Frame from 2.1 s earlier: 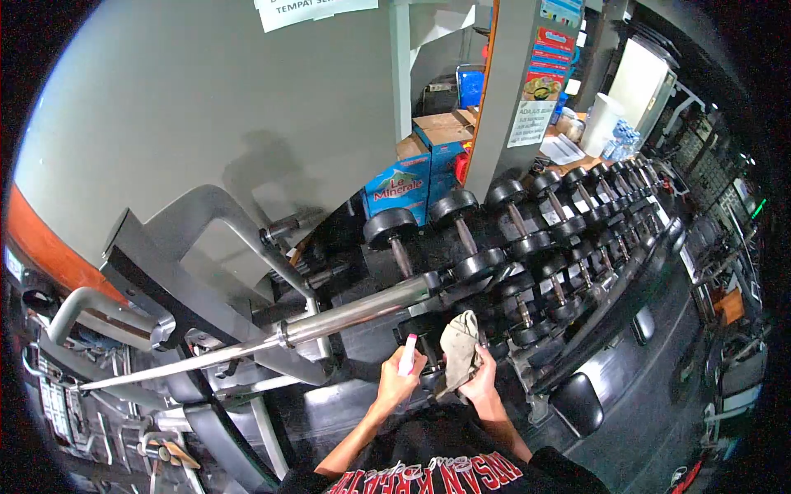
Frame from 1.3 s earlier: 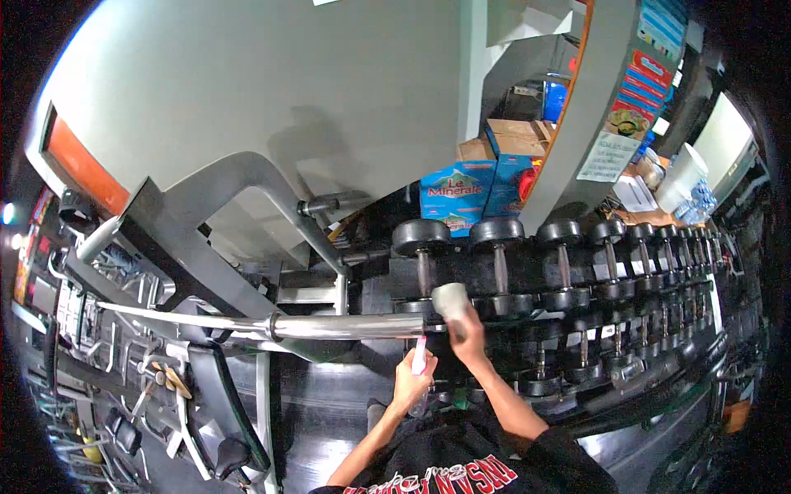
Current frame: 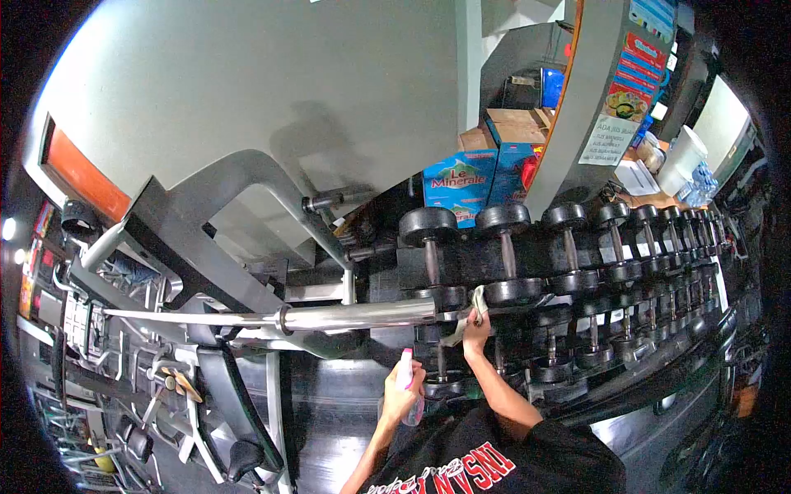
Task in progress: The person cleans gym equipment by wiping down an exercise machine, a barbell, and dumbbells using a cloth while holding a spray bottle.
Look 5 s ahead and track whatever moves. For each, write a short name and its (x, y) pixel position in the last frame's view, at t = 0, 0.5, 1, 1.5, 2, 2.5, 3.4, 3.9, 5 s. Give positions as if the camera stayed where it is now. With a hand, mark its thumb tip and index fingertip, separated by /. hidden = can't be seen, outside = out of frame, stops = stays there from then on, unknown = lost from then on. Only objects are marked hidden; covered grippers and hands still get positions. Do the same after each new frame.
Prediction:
clear spray bottle with pink and white nozzle: (408, 385) (393, 400) (397, 405) (411, 402) (385, 414) (362, 410) (348, 398) (353, 397) (353, 395)
beige cleaning cloth: (471, 312) (417, 284) (445, 290) (473, 286) (460, 325) (395, 332) (457, 320) (435, 280) (395, 346)
left hand: (423, 368)/(419, 364) (403, 381)/(399, 376) (412, 387)/(408, 384) (427, 385)/(424, 379) (396, 394)/(393, 387) (373, 390)/(372, 383) (363, 383)/(363, 377) (369, 385)/(370, 377) (368, 394)/(368, 386)
right hand: (470, 308)/(471, 304) (396, 309)/(392, 296) (449, 308)/(441, 293) (472, 294)/(477, 284) (467, 316)/(467, 310) (401, 345)/(401, 337) (470, 308)/(465, 300) (450, 301)/(448, 283) (399, 337)/(398, 332)

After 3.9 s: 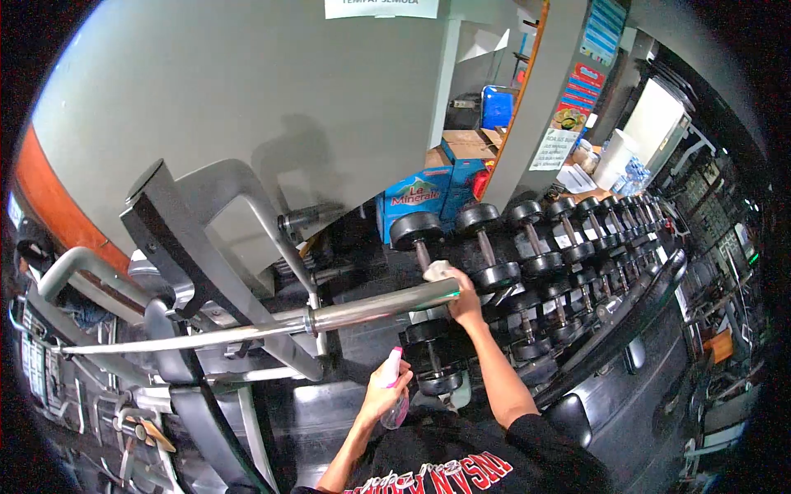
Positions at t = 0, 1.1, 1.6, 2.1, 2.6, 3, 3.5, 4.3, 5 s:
clear spray bottle with pink and white nozzle: (394, 387) (393, 386) (423, 385) (479, 406) (457, 374) (455, 356) (456, 369) (451, 379) (450, 381)
beige cleaning cloth: (438, 272) (398, 345) (451, 372) (514, 377) (509, 368) (495, 334) (469, 327) (411, 322) (453, 326)
left hand: (410, 370)/(407, 363) (408, 381)/(405, 373) (438, 378)/(434, 372) (492, 401)/(484, 390) (463, 358)/(457, 361) (457, 343)/(455, 350) (455, 358)/(452, 356) (452, 368)/(447, 365) (454, 367)/(451, 370)
right hand: (453, 288)/(450, 271) (402, 336)/(398, 332) (462, 358)/(447, 358) (530, 367)/(509, 365) (519, 357)/(508, 357) (500, 327)/(492, 328) (470, 331)/(470, 321) (407, 342)/(403, 339) (450, 330)/(449, 328)

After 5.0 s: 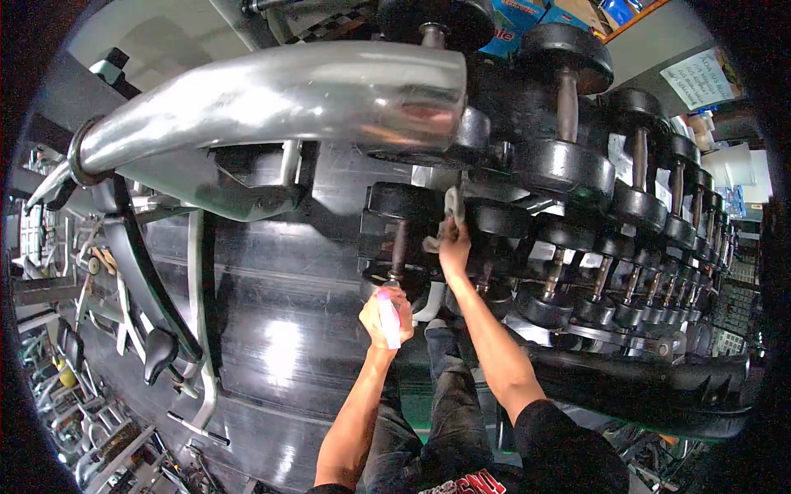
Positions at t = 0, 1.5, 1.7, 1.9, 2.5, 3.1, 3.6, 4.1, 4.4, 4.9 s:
beige cleaning cloth: (451, 214) (424, 186) hidden hidden hidden hidden (376, 178) (366, 203) (405, 213) (376, 178)
right hand: (443, 219)/(445, 213) (436, 184)/(438, 178) (431, 184)/(432, 180) (423, 188)/(422, 177) (432, 174)/(432, 164) (442, 160)/(444, 149) (394, 169)/(390, 159) (385, 201)/(370, 196) (424, 230)/(410, 216) (355, 210)/(359, 204)

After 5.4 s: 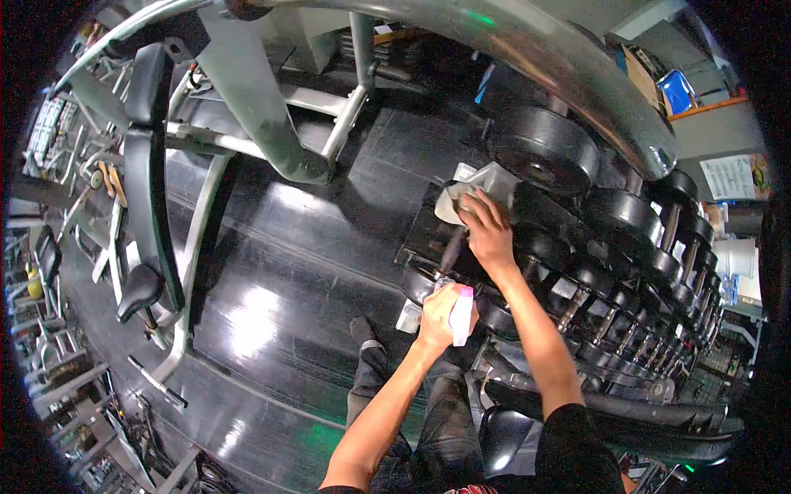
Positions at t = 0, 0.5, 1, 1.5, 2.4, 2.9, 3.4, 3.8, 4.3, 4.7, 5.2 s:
clear spray bottle with pink and white nozzle: (460, 312) (419, 333) (389, 378) (382, 378) (439, 322) (428, 341) (420, 342) (417, 342) (396, 352) (406, 360) (416, 364)
beige cleaning cloth: (454, 201) (472, 264) (475, 241) (433, 215) (518, 314) (461, 244) (457, 247) (443, 271) (398, 254) (449, 277) (455, 269)
left hand: (470, 298)/(468, 292) (441, 322)/(440, 312) (409, 364)/(408, 365) (403, 364)/(402, 355) (453, 313)/(447, 316) (444, 329)/(440, 331) (436, 329)/(430, 333) (434, 328)/(427, 331) (410, 336)/(410, 334) (423, 342)/(420, 342) (435, 345)/(431, 344)
right hand: (475, 223)/(464, 207) (491, 244)/(482, 241) (489, 236)/(487, 231) (446, 213)/(446, 205) (542, 309)/(530, 292) (465, 254)/(455, 235) (470, 256)/(464, 238) (461, 280)/(451, 264) (407, 257)/(407, 247) (451, 277)/(457, 274) (459, 277)/(460, 271)

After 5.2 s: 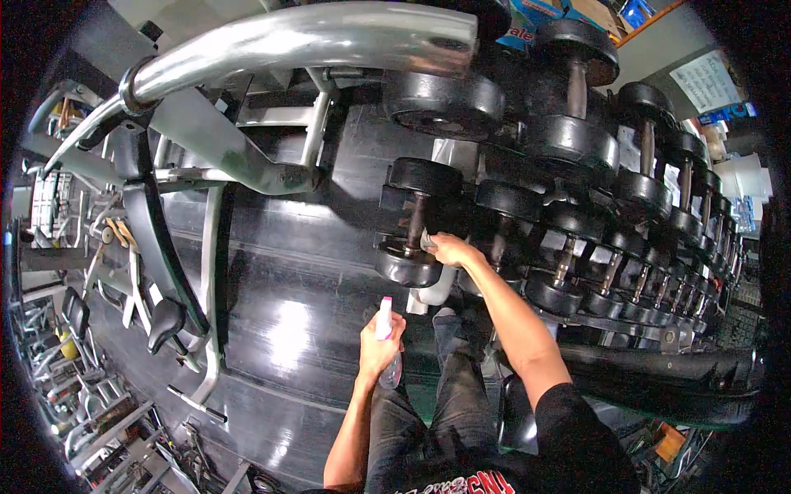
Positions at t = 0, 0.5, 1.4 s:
clear spray bottle with pink and white nozzle: (387, 337) (380, 354) (377, 359)
beige cleaning cloth: (426, 242) (365, 226) (374, 274)
left hand: (402, 317)/(400, 317) (393, 332)/(391, 330) (386, 335)/(385, 334)
right hand: (431, 249)/(433, 243) (377, 239)/(381, 235) (391, 277)/(385, 265)

